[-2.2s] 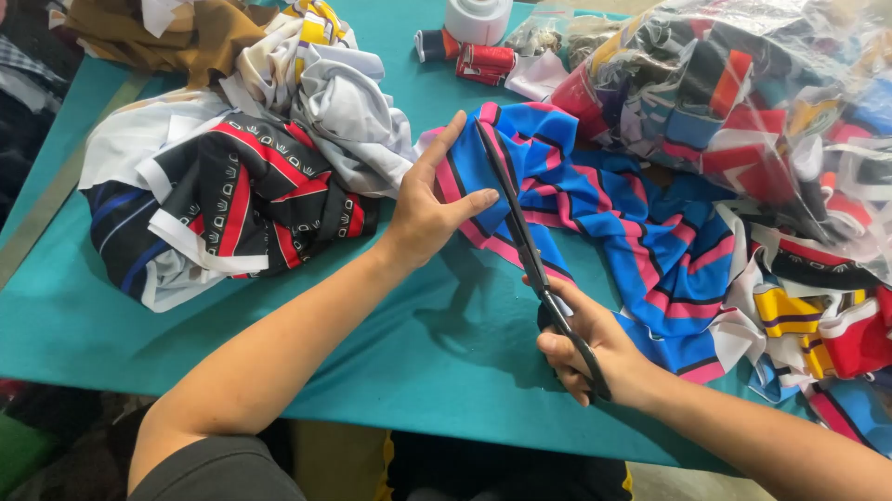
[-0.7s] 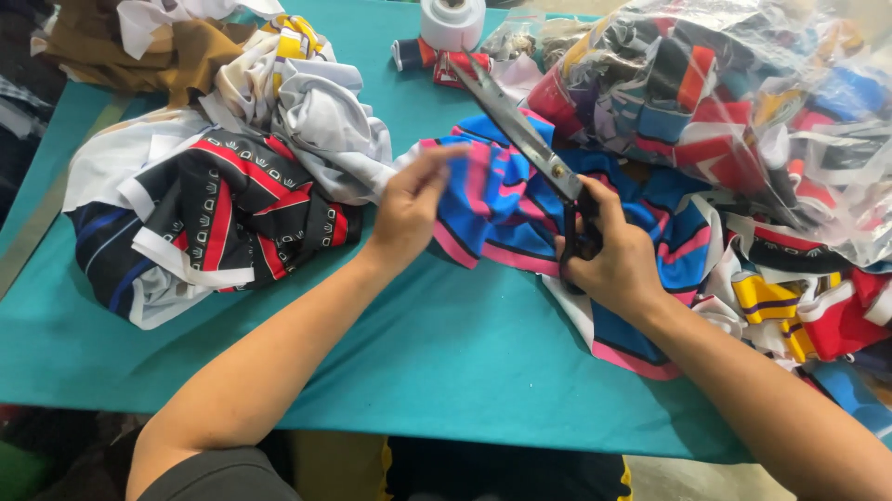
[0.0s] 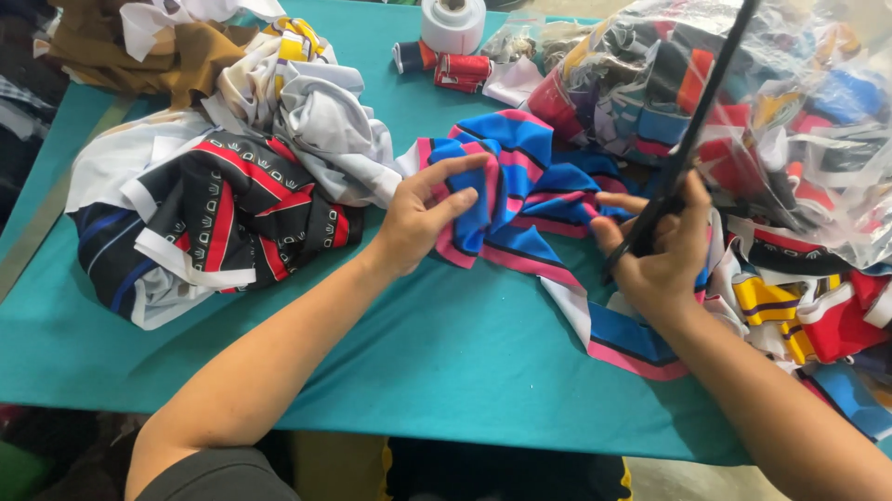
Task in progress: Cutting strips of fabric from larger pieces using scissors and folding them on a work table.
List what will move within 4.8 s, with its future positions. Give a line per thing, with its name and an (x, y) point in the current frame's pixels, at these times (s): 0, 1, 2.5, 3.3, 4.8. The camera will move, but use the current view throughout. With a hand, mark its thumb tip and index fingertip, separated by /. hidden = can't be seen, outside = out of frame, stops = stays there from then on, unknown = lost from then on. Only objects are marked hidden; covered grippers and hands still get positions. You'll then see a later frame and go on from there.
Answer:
black tailor's scissors: (679, 167) (571, 223) (532, 264) (531, 277) (532, 279)
blue and pink striped fabric piece: (564, 202) (575, 212) stops
left hand: (476, 190)/(484, 151) (439, 161)/(426, 118) (455, 173)/(426, 109) (466, 182)/(430, 111) (467, 186)/(435, 112)
right hand: (597, 223)/(683, 160) (595, 284)/(564, 220) (576, 321)/(524, 268) (540, 342)/(519, 280) (531, 341)/(517, 284)

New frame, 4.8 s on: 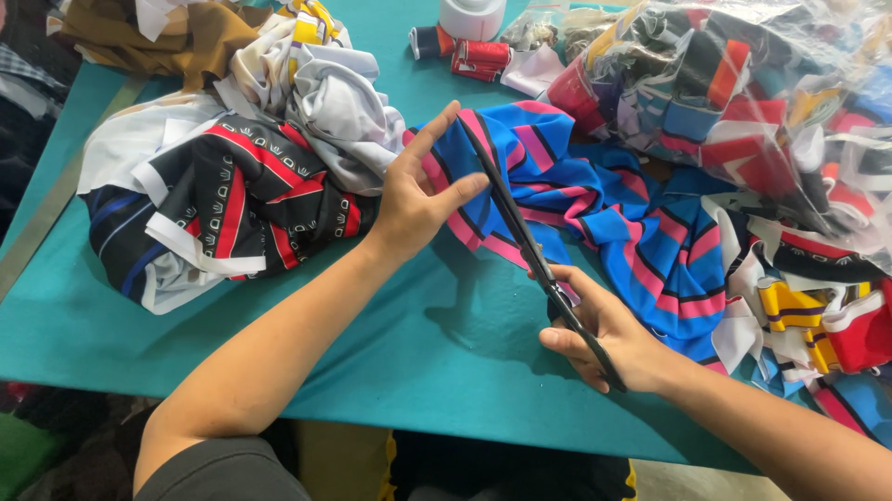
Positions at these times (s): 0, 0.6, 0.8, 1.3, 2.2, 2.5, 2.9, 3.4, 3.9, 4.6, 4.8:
left hand: (482, 178)/(452, 101) (479, 176)/(450, 99) (481, 179)/(450, 99) (485, 190)/(451, 97) (474, 176)/(450, 97) (482, 184)/(451, 98) (458, 152)/(453, 102) (482, 182)/(453, 99) (492, 191)/(451, 102) (474, 175)/(448, 97) (485, 190)/(451, 97)
right hand: (543, 339)/(529, 280) (550, 349)/(533, 277) (548, 347)/(531, 280) (544, 348)/(530, 276) (546, 346)/(527, 285) (546, 347)/(526, 287) (544, 359)/(520, 279) (566, 357)/(525, 267) (557, 351)/(528, 272) stops

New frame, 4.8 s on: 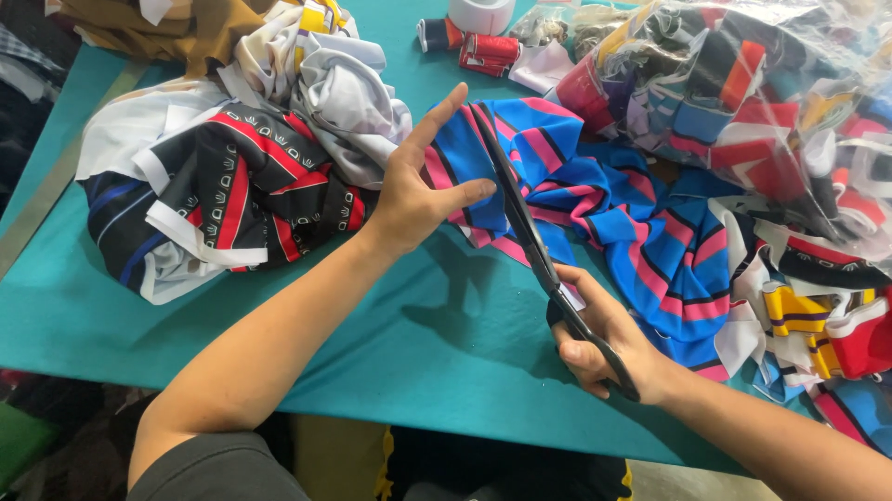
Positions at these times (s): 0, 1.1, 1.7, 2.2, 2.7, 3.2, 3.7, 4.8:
left hand: (493, 186)/(462, 91) (474, 161)/(466, 95) (486, 186)/(463, 90) (495, 193)/(457, 87) (470, 149)/(460, 91) (494, 190)/(460, 89) (482, 169)/(464, 96) (475, 166)/(461, 92)
right hand: (566, 350)/(534, 273) (556, 345)/(533, 272) (583, 356)/(533, 263) (584, 351)/(539, 264) (560, 345)/(539, 260) (572, 349)/(536, 265) (555, 345)/(535, 262) (558, 350)/(533, 263)

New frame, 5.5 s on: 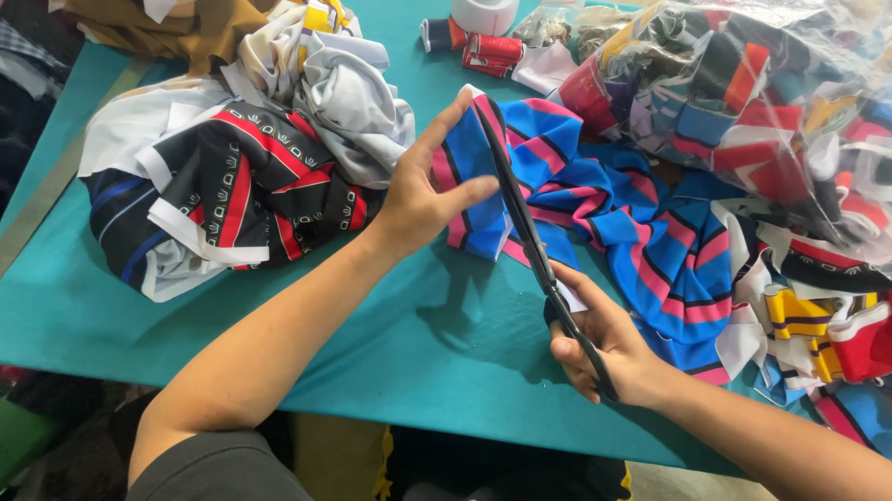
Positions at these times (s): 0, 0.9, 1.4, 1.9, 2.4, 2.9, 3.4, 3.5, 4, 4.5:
left hand: (494, 182)/(470, 93) (497, 188)/(470, 95) (499, 200)/(469, 96) (491, 178)/(466, 98) (458, 132)/(463, 131) (461, 146)/(492, 137) (464, 152)/(499, 145) (466, 153)/(501, 147) (467, 155)/(499, 151) (489, 176)/(522, 174)

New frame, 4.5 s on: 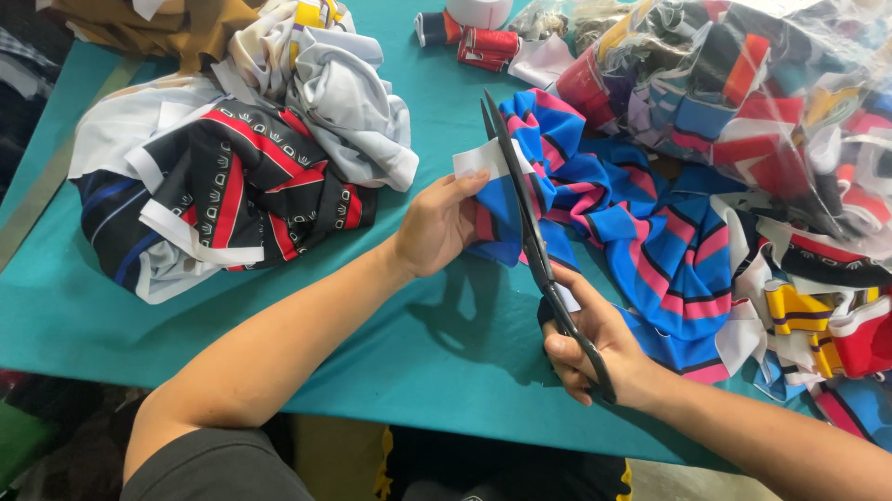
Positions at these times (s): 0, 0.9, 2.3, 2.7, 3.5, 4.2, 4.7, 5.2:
black tailor's scissors: (542, 273) (584, 185) (619, 194) stops
blue and pink striped fabric piece: (609, 209) (683, 217) stops
blue and pink fabric strip: (488, 209) (530, 260) (646, 313) (645, 252) (612, 295) (619, 285) (610, 273) (614, 274)
left hand: (486, 174)/(520, 171) (535, 279)/(521, 272) (703, 249)/(694, 245) (536, 34)/(508, 55) (584, 274)/(592, 279) (607, 294)/(626, 271) (545, 201)/(552, 208) (591, 246)/(603, 237)
right hand: (550, 344)/(536, 263) (614, 266)/(606, 193) (625, 350)/(607, 275) (667, 309)/(645, 313) (618, 334)/(576, 278) (612, 290)/(608, 297) (617, 308)/(614, 312) (624, 302)/(617, 297)

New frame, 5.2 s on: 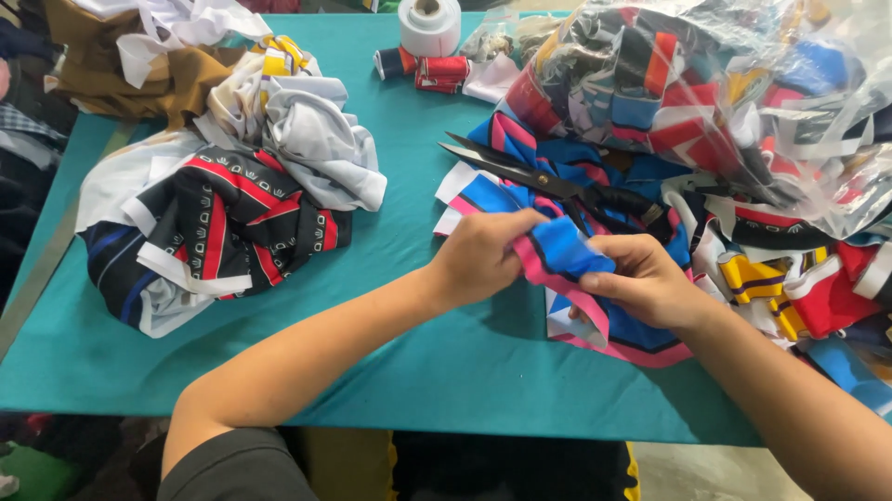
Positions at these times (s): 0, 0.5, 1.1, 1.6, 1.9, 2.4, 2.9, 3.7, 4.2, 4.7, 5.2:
blue and pink fabric strip: (564, 262) (627, 248) (548, 262) (551, 310) (553, 295) (520, 297) (532, 283) (541, 282) (530, 287) stops
left hand: (543, 239)/(552, 229) (621, 191)/(693, 161) (424, 222)/(479, 198) (552, 308)/(574, 254) (530, 300)/(534, 290) (479, 292)/(478, 263) (511, 287)/(523, 268) (523, 284)/(537, 269) (535, 296)/(532, 281) (531, 284)/(527, 280) (531, 280)/(536, 282)
right hand: (574, 285)/(568, 282) (597, 283)/(584, 281) (595, 292)/(602, 285) (562, 324)/(568, 329) (562, 313)/(575, 316) (540, 312)/(534, 300) (542, 294)/(536, 277) (541, 298)/(539, 292) (545, 293)/(536, 295) (567, 290)/(534, 265) (545, 302)/(534, 272)

